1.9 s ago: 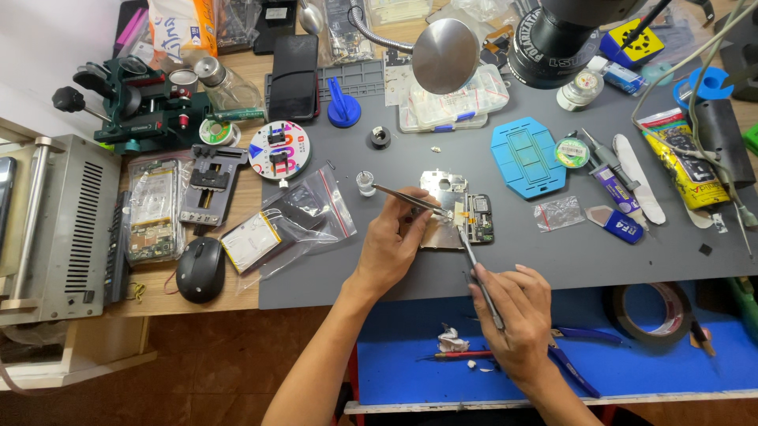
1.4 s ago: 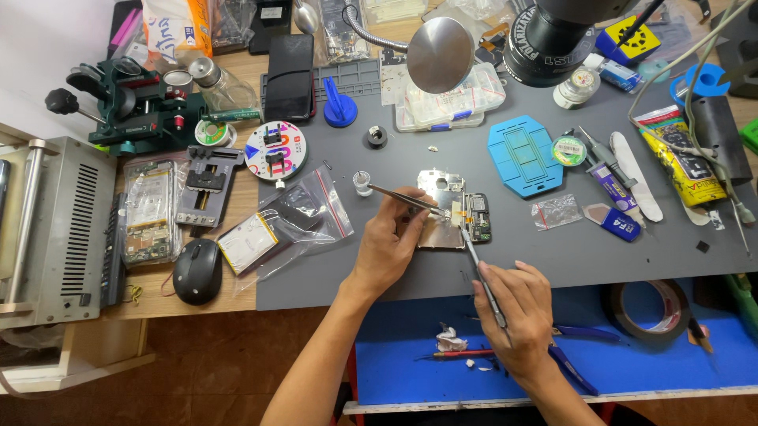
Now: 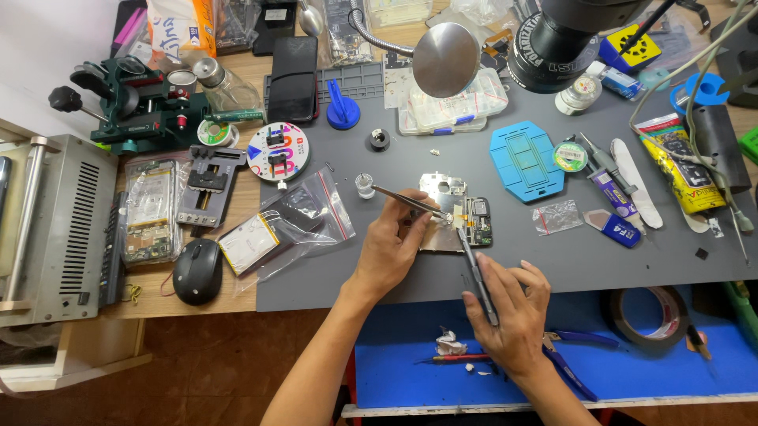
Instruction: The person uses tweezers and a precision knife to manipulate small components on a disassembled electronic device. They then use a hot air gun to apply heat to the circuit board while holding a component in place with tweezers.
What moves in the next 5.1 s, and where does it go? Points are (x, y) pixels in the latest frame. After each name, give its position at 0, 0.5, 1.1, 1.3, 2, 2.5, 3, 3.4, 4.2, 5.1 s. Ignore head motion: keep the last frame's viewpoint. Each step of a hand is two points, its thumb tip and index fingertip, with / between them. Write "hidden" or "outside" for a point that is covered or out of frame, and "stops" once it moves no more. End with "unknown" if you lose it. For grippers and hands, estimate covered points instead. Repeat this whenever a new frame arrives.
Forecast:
red-handled precision knife: (463, 357) (463, 357) (463, 357) (463, 357) (463, 357) (463, 357) (463, 357) (480, 355) (621, 270) (520, 214)
right hand: (467, 291)/(481, 260) (474, 290)/(477, 266) (469, 288)/(475, 265) (468, 290)/(478, 263) (469, 290)/(478, 264) (523, 306)/(510, 287) (646, 221)/(641, 211) (515, 357)/(511, 353) (582, 291)/(584, 276) (498, 214)/(504, 209)

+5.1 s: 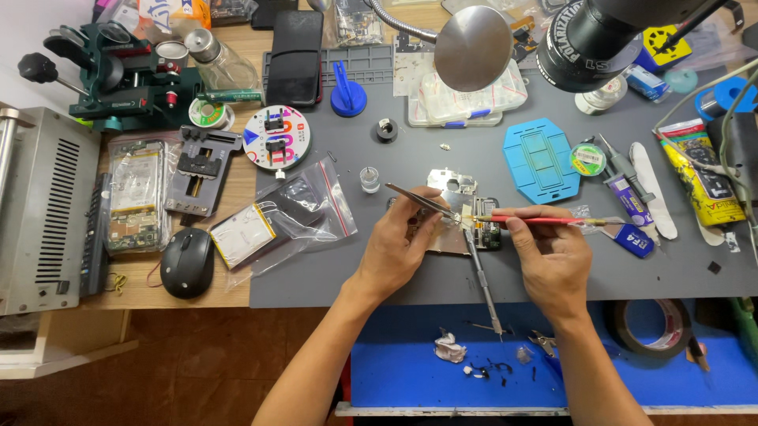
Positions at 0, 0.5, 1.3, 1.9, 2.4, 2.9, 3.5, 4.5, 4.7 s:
metal tweezers: (420, 200) (419, 200) (395, 198) (405, 205) stops
left hand: (440, 219)/(439, 195) (440, 218)/(438, 192) (412, 208)/(417, 192) (416, 214)/(413, 196) (420, 215)/(416, 200) stops

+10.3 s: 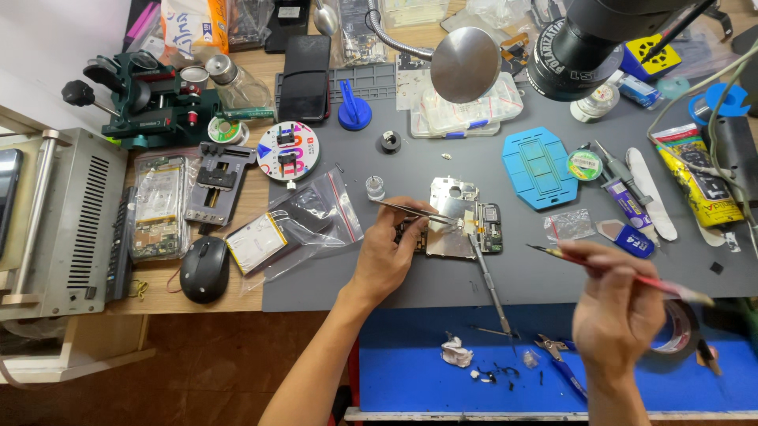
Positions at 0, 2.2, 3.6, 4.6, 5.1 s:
red-handled precision knife: (625, 275) hidden (468, 360) stops
black and teal hot air gun: hidden outside (576, 212) (567, 205) (565, 203)
left hand: (421, 222)/(420, 210) (416, 224)/(407, 219) (421, 224)/(422, 212) stops
right hand: (628, 268)/(600, 262) outside (545, 195)/(592, 173) (528, 189)/(568, 171) (526, 189)/(567, 170)

